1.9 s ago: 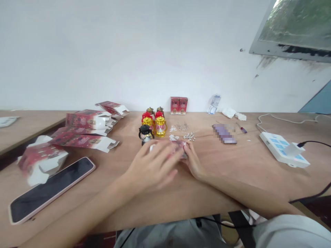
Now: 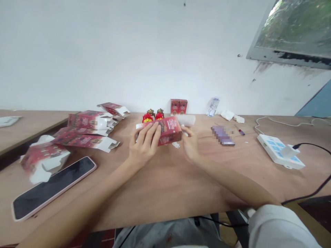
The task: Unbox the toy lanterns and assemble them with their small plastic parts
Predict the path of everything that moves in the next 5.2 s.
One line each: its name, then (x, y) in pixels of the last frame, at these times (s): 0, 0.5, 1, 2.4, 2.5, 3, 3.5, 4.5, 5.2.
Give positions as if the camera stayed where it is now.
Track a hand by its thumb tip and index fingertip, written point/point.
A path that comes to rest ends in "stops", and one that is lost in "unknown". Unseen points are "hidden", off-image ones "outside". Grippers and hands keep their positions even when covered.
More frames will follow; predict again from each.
red Christmas lantern box: (165, 131) (146, 92) (118, 79) (149, 102) (150, 104) (141, 93) (145, 99) (162, 105) (167, 106)
black toy lantern: hidden (201, 87) (159, 150) stops
left hand: (159, 139)/(164, 126) (142, 99)/(133, 84) (127, 86)/(120, 84) (153, 100)/(153, 104) (154, 100)/(153, 105) (150, 98)/(138, 101) (151, 97)/(149, 101) (170, 116)/(157, 100) (178, 120)/(171, 97)
right hand: (178, 130)/(176, 129) (222, 83)/(214, 83) (158, 138)/(160, 139) (161, 126)/(162, 118) (161, 126)/(162, 119) (163, 121)/(167, 116) (165, 122)/(166, 108) (162, 122)/(161, 104) (159, 125)/(177, 90)

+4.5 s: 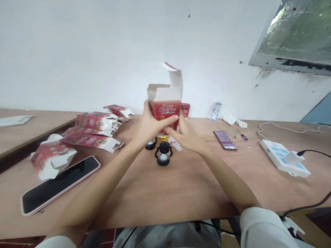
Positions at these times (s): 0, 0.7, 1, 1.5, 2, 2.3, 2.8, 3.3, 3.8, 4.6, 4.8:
red Christmas lantern box: (167, 109) (171, 110) (172, 112) (129, 121) (80, 131) stops
black toy lantern: (163, 154) (163, 154) (163, 154) (163, 154) (161, 149) (161, 125) (166, 116) (166, 123) (169, 124) (171, 125) (169, 127)
thin wire lantern handle: hidden hidden hidden hidden hidden hidden hidden (186, 107) (186, 111) (186, 119) (186, 117)
left hand: (174, 119)/(162, 103) (182, 123)/(175, 102) (162, 111)/(162, 100) unknown
right hand: (165, 125)/(165, 108) (163, 127)/(180, 95) (169, 122)/(173, 113) (166, 159)/(158, 139) (165, 145)/(161, 138) (168, 121)/(169, 113) (180, 116)/(175, 105) (194, 104)/(192, 110) (192, 105)/(190, 114) (186, 109)/(186, 120) (188, 110)/(185, 119)

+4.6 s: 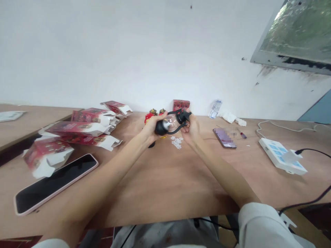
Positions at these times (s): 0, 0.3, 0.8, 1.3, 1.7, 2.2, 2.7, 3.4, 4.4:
black toy lantern: (172, 123) (170, 125) (159, 113) (147, 98) (139, 91) (164, 109) (168, 117) (164, 114) (168, 119)
thin wire lantern handle: (187, 117) (187, 115) (199, 116) (184, 128) hidden hidden hidden hidden hidden
left hand: (168, 113)/(168, 117) (166, 116)/(165, 120) (150, 106)/(149, 109) (139, 96)/(132, 97) (138, 91)/(125, 92) (171, 117)/(163, 96) (169, 122)/(172, 108) (165, 118)/(168, 108) (165, 118)/(170, 111)
right hand: (187, 107)/(186, 117) (189, 107)/(186, 117) (202, 108)/(201, 113) (185, 127)/(185, 128) (183, 130)/(185, 127) (179, 106)/(178, 103) (171, 117)/(171, 120) unknown

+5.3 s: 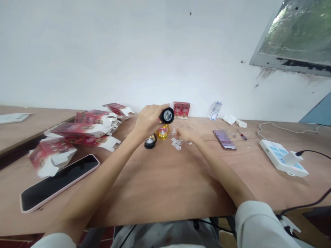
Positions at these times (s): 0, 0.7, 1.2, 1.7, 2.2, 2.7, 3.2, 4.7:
black toy lantern: (167, 116) (167, 117) (169, 117) (169, 118) (167, 119) (167, 115) (162, 114) (162, 138)
left hand: (166, 119)/(168, 107) (170, 119)/(172, 108) (170, 120)/(172, 109) (170, 121)/(173, 110) (171, 125)/(170, 113) (168, 120)/(167, 107) (171, 124)/(181, 124) (174, 165)/(183, 161)
right hand: (178, 136)/(177, 138) (171, 118)/(168, 120) (173, 119)/(170, 123) (172, 119)/(173, 122) (171, 119)/(171, 122) (174, 122)/(177, 121) (165, 127)/(171, 130) (185, 116)/(186, 112)

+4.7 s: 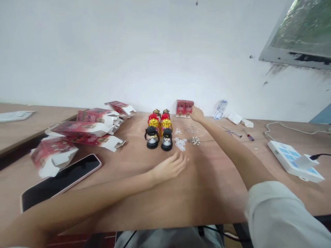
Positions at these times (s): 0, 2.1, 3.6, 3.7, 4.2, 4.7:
red Christmas lantern box: (181, 108) (179, 152) (127, 88) (133, 82) (166, 108) (169, 111)
white toy lantern: hidden hidden (186, 145) (174, 155) (168, 161) (168, 161)
left hand: (177, 167)/(187, 163) (165, 154)/(163, 147) (132, 107)/(99, 80) (144, 99)/(114, 70) (169, 114)/(168, 95) (171, 116)/(171, 101)
right hand: (189, 115)/(190, 112) (203, 148)/(196, 142) (195, 124)/(195, 128) (177, 136)/(177, 139) (175, 124)/(177, 119) (178, 122)/(186, 109)

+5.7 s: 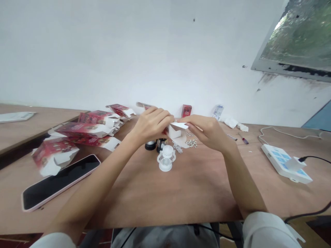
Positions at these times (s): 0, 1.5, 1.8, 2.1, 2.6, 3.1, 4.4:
red Christmas lantern box: (167, 126) (163, 108) (166, 111) (170, 124) (109, 134) (103, 111) (129, 117)
left hand: (177, 135)/(171, 123) (170, 123)/(181, 109) (173, 123)/(185, 108) (178, 133)/(178, 110) (118, 146)/(125, 147) (107, 107)/(106, 103) (169, 171)/(167, 156)
right hand: (187, 127)/(175, 124) (175, 144)/(198, 87) (186, 124)/(197, 90) (174, 137)/(176, 110) (162, 148)/(154, 147) (194, 112)/(189, 111) (167, 170)/(165, 164)

